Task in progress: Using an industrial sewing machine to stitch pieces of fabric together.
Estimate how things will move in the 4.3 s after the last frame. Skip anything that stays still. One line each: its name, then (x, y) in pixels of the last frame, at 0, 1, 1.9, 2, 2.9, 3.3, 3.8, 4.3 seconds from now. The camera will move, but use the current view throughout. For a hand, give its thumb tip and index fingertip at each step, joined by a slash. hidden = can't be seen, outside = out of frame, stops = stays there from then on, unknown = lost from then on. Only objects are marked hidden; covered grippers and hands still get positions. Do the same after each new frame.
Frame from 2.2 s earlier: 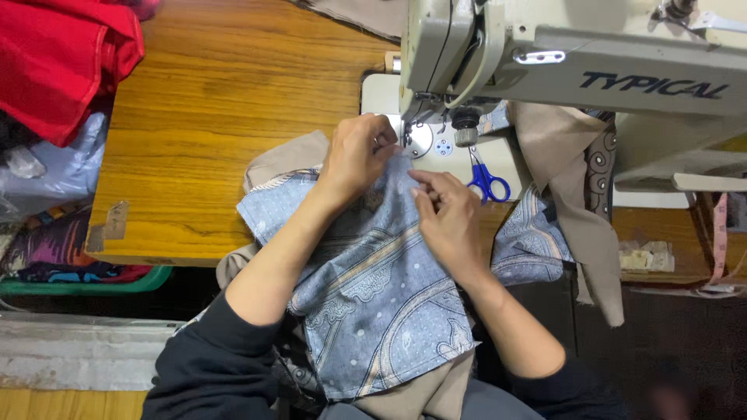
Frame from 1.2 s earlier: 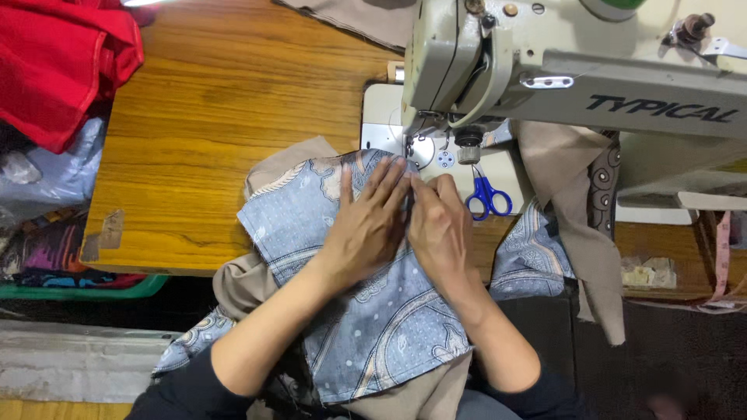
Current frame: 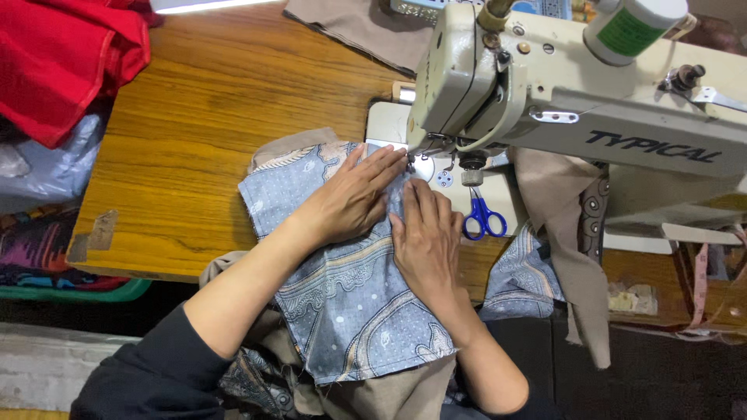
blue patterned and beige garment: (354, 294) (352, 292) (352, 295) (352, 296) (343, 328) (352, 344) (343, 341) (336, 319)
left hand: (384, 199)/(407, 163) (383, 201)/(405, 157) (390, 196)/(405, 155) (390, 196)/(405, 154) (448, 272)/(439, 277) (422, 256)/(405, 275) (425, 272)/(401, 284) (368, 286)/(356, 227)
right hand: (390, 213)/(406, 185) (393, 211)/(405, 186) (397, 213)/(407, 187) (396, 212)/(407, 187) (432, 285)/(429, 278) (436, 314)/(416, 313) (389, 418)/(371, 394) (401, 305)/(416, 279)

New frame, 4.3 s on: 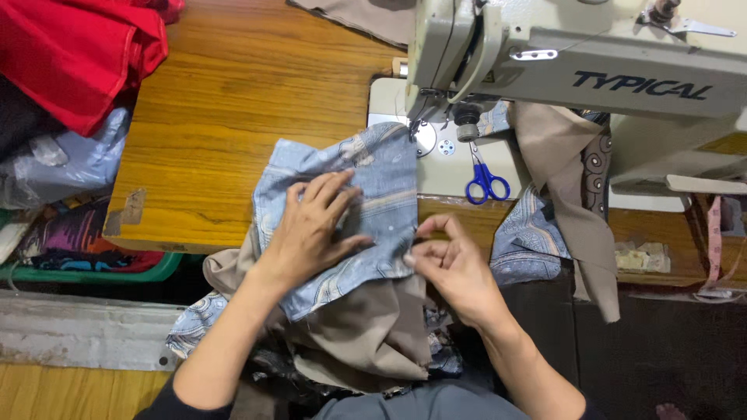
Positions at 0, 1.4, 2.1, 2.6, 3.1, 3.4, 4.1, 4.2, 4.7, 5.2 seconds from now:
blue patterned and beige garment: (344, 274) (332, 263) (345, 275) (347, 270) (346, 264) (346, 258) (351, 247) (351, 244) (352, 234) (355, 224)
left hand: (373, 243)/(359, 188) (419, 268)/(417, 254) (397, 217)/(413, 176) (398, 207)/(413, 170) (397, 202)/(416, 165) (399, 195)/(417, 159) (403, 179)/(407, 145) (402, 176)/(405, 142) (399, 162)/(409, 112) (400, 151)/(412, 113)
right hand: (405, 259)/(418, 235) (411, 227)/(406, 221) (410, 230)/(400, 225) (422, 219)/(399, 213) (410, 215)/(401, 213) (411, 210)/(402, 207) (415, 194)/(404, 193) (415, 194)/(405, 192) (417, 185)/(405, 181) (418, 179)/(404, 175)

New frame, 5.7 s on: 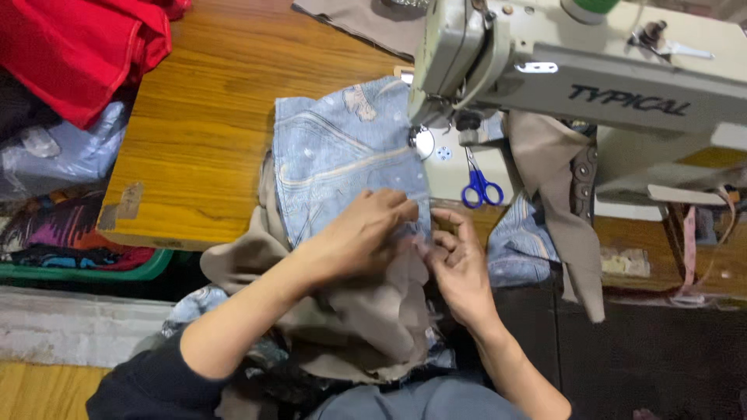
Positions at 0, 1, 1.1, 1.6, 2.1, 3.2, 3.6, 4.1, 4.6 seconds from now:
blue patterned and beige garment: (333, 228) (330, 239) (329, 238) (329, 234) (329, 236) (340, 250) (336, 251) (332, 242) (327, 238)
left hand: (405, 242)/(414, 222) (396, 246)/(402, 243) (399, 245)/(396, 251) (400, 243)/(398, 252) (410, 249)/(406, 258) (417, 269)/(422, 250) (410, 262)/(413, 258) (402, 250)/(405, 255) (384, 273)/(409, 221)
right hand: (426, 237)/(432, 207) (426, 267)/(423, 256) (424, 264)/(433, 243) (407, 259)/(407, 253) (415, 272)/(414, 277) (446, 284)/(433, 256) (425, 256)/(412, 250) (420, 248)/(411, 247) (412, 249)/(405, 250)

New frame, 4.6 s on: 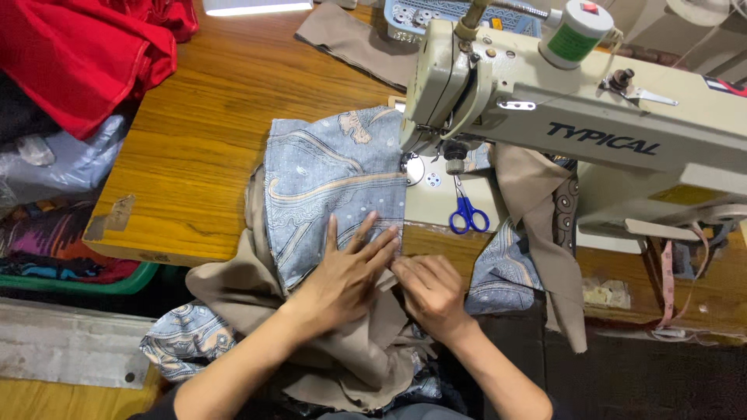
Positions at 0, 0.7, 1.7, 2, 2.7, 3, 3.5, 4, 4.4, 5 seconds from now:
blue patterned and beige garment: (315, 257) (314, 255) (314, 253) (313, 250) (321, 245) (323, 252) (329, 256) (333, 263) (328, 257) (336, 253)
left hand: (370, 294)/(397, 243) (375, 288)/(400, 237) (376, 279)/(396, 218) (377, 272)/(394, 209) (374, 251)/(392, 191) (379, 243)/(394, 185) (380, 230)/(394, 172) (391, 237)/(381, 207) (315, 218)/(282, 223) (298, 140)/(281, 146)
right hand: (398, 270)/(391, 270) (398, 267)/(391, 267) (397, 252)/(390, 255) (400, 249)/(393, 248) (399, 230)/(390, 232) (404, 224)/(394, 225) (408, 212)/(394, 211) (408, 210)/(398, 206) (408, 241)/(390, 235) (411, 252)/(403, 243)

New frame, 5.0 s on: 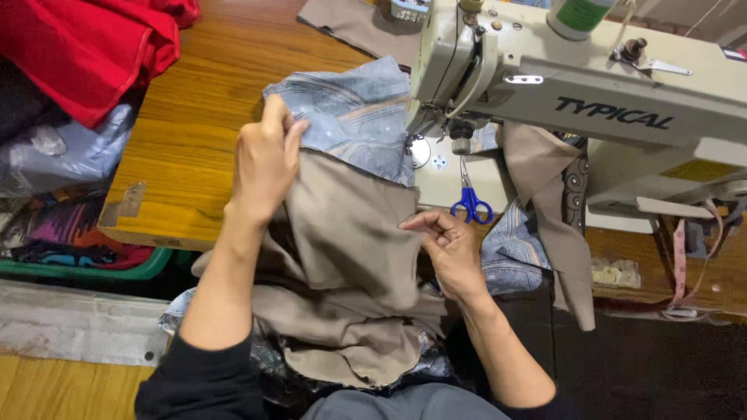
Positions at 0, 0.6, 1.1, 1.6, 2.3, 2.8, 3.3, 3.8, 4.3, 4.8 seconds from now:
blue patterned and beige garment: (344, 233) (327, 237) (329, 231) (329, 232) (332, 234) (325, 228) stops
left hand: (304, 120)/(288, 127) (400, 315)/(388, 284) (401, 321)/(387, 303) (400, 316)/(399, 315) (397, 310)/(406, 306) (399, 209)/(417, 177) (391, 219)/(411, 191) (392, 216)/(412, 191) (390, 215)/(412, 188) (398, 208)/(412, 185)
right hand: (418, 232)/(410, 223) (421, 258)/(428, 243) (404, 301)/(414, 289) (405, 305)/(417, 289) (411, 291)/(404, 288) (403, 289)/(393, 287) (401, 286)/(387, 288) stops

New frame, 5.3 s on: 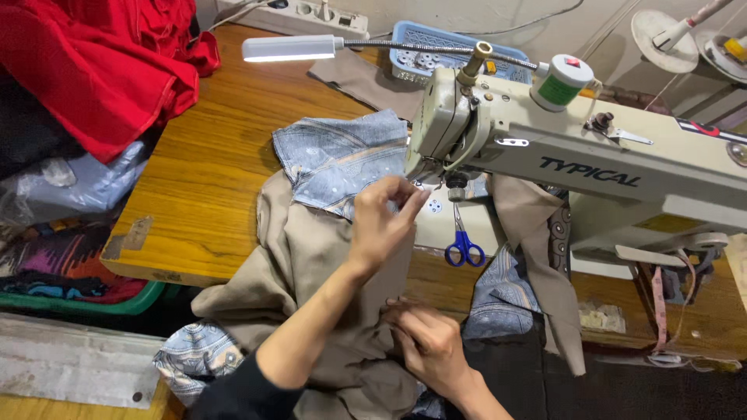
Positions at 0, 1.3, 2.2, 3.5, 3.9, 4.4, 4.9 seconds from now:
blue-handled scissors: (462, 241) (463, 243) (458, 325) (493, 270) stops
left hand: (427, 191)/(418, 203) (403, 297)/(407, 290) (424, 280)/(429, 277) (396, 192)/(400, 192) stops
right hand: (399, 321)/(384, 322) (466, 249)/(474, 255) (463, 345)/(480, 329) (435, 225)/(423, 220) (410, 189)/(411, 194) stops

